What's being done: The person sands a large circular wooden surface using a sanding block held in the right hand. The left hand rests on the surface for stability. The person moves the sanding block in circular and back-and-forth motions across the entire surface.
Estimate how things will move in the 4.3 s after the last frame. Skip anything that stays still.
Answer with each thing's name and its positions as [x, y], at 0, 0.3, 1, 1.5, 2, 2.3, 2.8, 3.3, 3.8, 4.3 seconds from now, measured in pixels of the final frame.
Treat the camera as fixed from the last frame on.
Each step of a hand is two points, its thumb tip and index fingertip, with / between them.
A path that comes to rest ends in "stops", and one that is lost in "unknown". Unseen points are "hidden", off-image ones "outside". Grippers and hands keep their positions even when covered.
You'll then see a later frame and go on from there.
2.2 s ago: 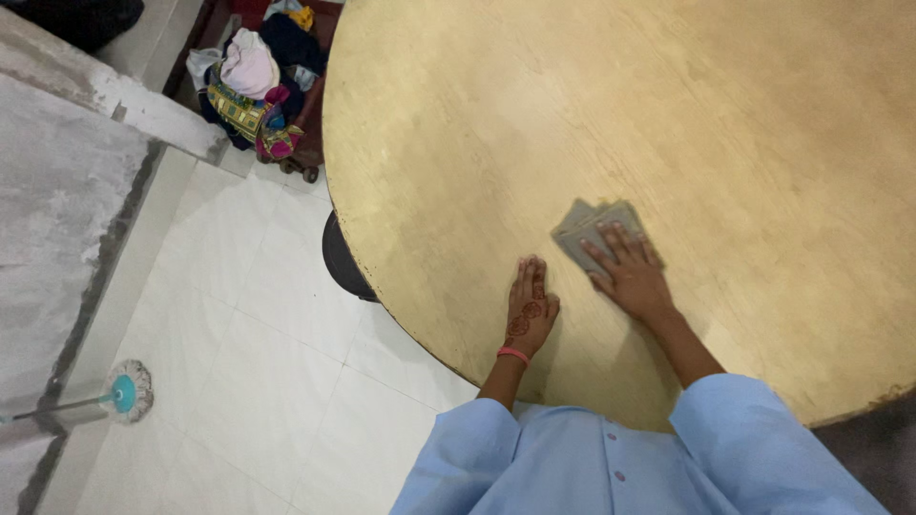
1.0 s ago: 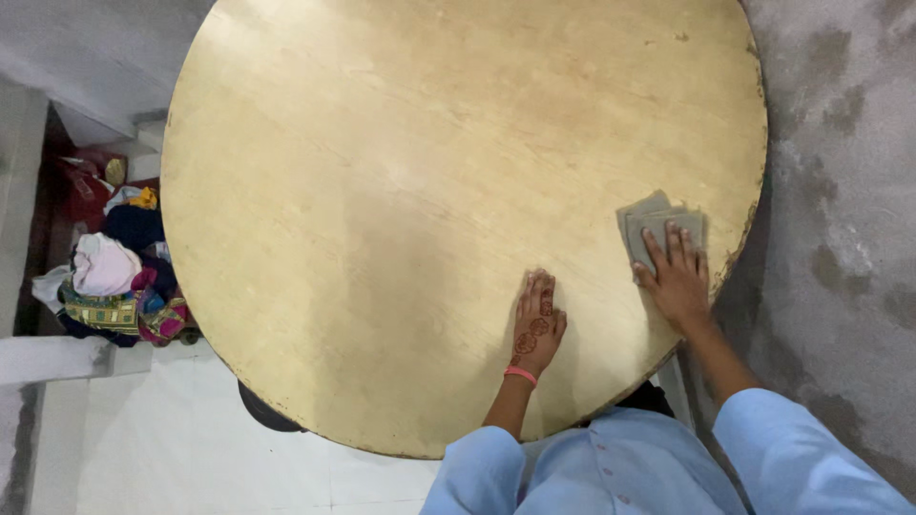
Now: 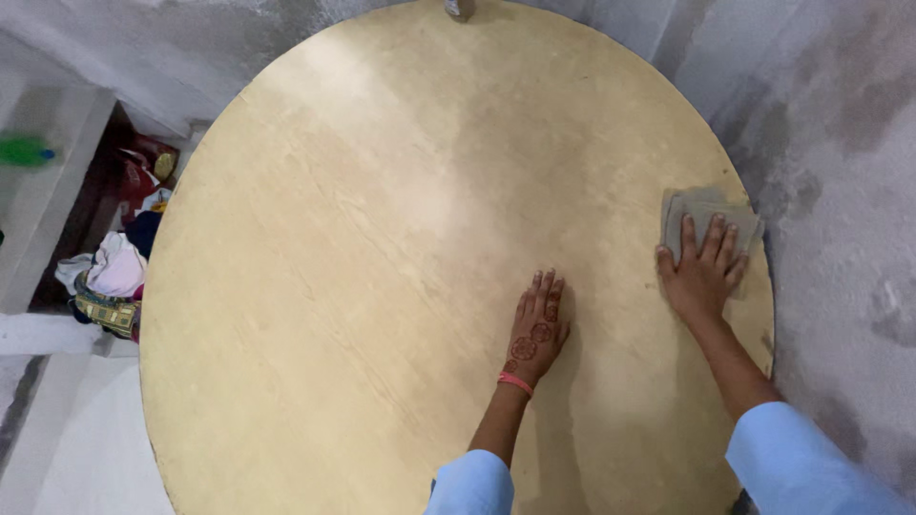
folded grey sanding pad: [707, 233] [668, 119] [647, 56] [595, 185] [624, 259] [601, 255] [603, 293] [626, 271] [608, 319] [579, 365]
left hand: [566, 322]/[559, 278] [553, 244]/[536, 211] [565, 222]/[550, 191] [561, 292]/[548, 258] [573, 334]/[551, 298] [563, 343]/[541, 303] [551, 346]/[534, 309] [546, 366]/[530, 325] [520, 381]/[509, 344] [520, 393]/[519, 355]
right hand: [660, 251]/[689, 218] [629, 137]/[650, 105] [610, 84]/[625, 47] [578, 221]/[570, 183] [589, 284]/[607, 250] [586, 288]/[591, 251] [576, 321]/[590, 286] [588, 293]/[610, 261] [585, 353]/[591, 316] [558, 398]/[560, 362]

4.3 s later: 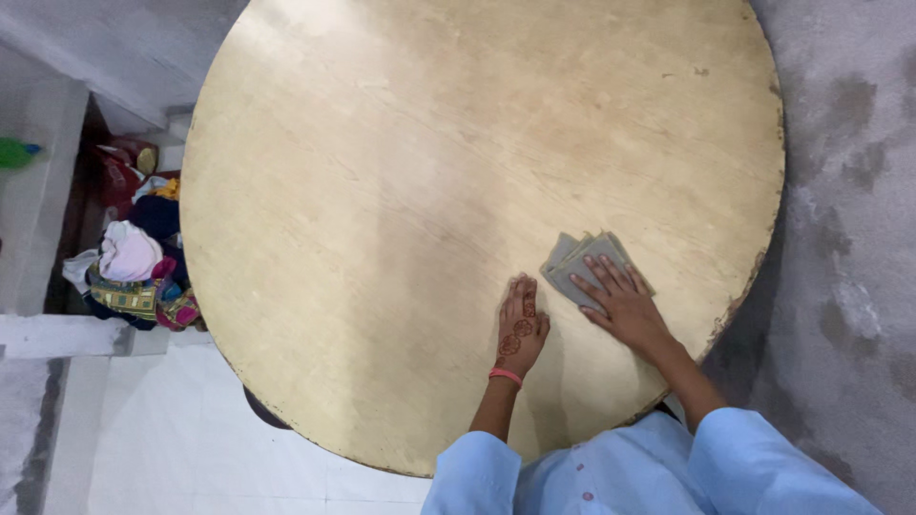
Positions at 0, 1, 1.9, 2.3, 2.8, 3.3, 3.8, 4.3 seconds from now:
folded grey sanding pad: [594, 272] [672, 179] [681, 189] [648, 223] [555, 250] [512, 252] [506, 183] [364, 181]
left hand: [543, 315]/[532, 279] [585, 302]/[581, 272] [581, 303]/[570, 264] [572, 307]/[566, 270] [493, 306]/[477, 275] [453, 306]/[442, 272] [436, 293]/[387, 246] [443, 308]/[398, 248]
right hand: [582, 310]/[575, 274] [639, 218]/[650, 180] [651, 225]/[662, 186] [603, 247]/[630, 215] [550, 289]/[546, 251] [491, 285]/[508, 250] [492, 217]/[515, 184] [382, 224]/[373, 188]

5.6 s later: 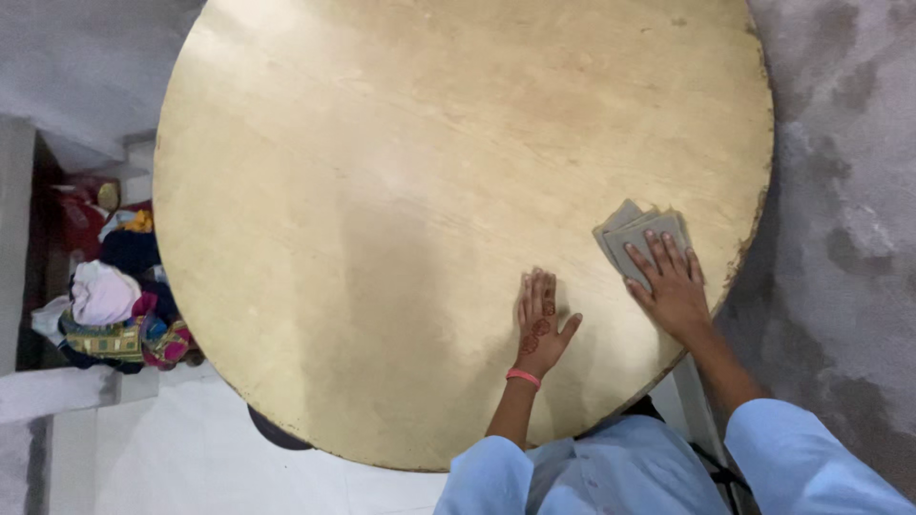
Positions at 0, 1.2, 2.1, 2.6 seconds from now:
folded grey sanding pad: [644, 245] outside [679, 61] [716, 47]
left hand: [581, 315]/[550, 272] [628, 86]/[599, 44] [590, 169]/[565, 150] [532, 162]/[534, 174]
right hand: [627, 283]/[629, 244] [655, 10]/outside [655, 119]/[660, 75] [592, 117]/[590, 124]

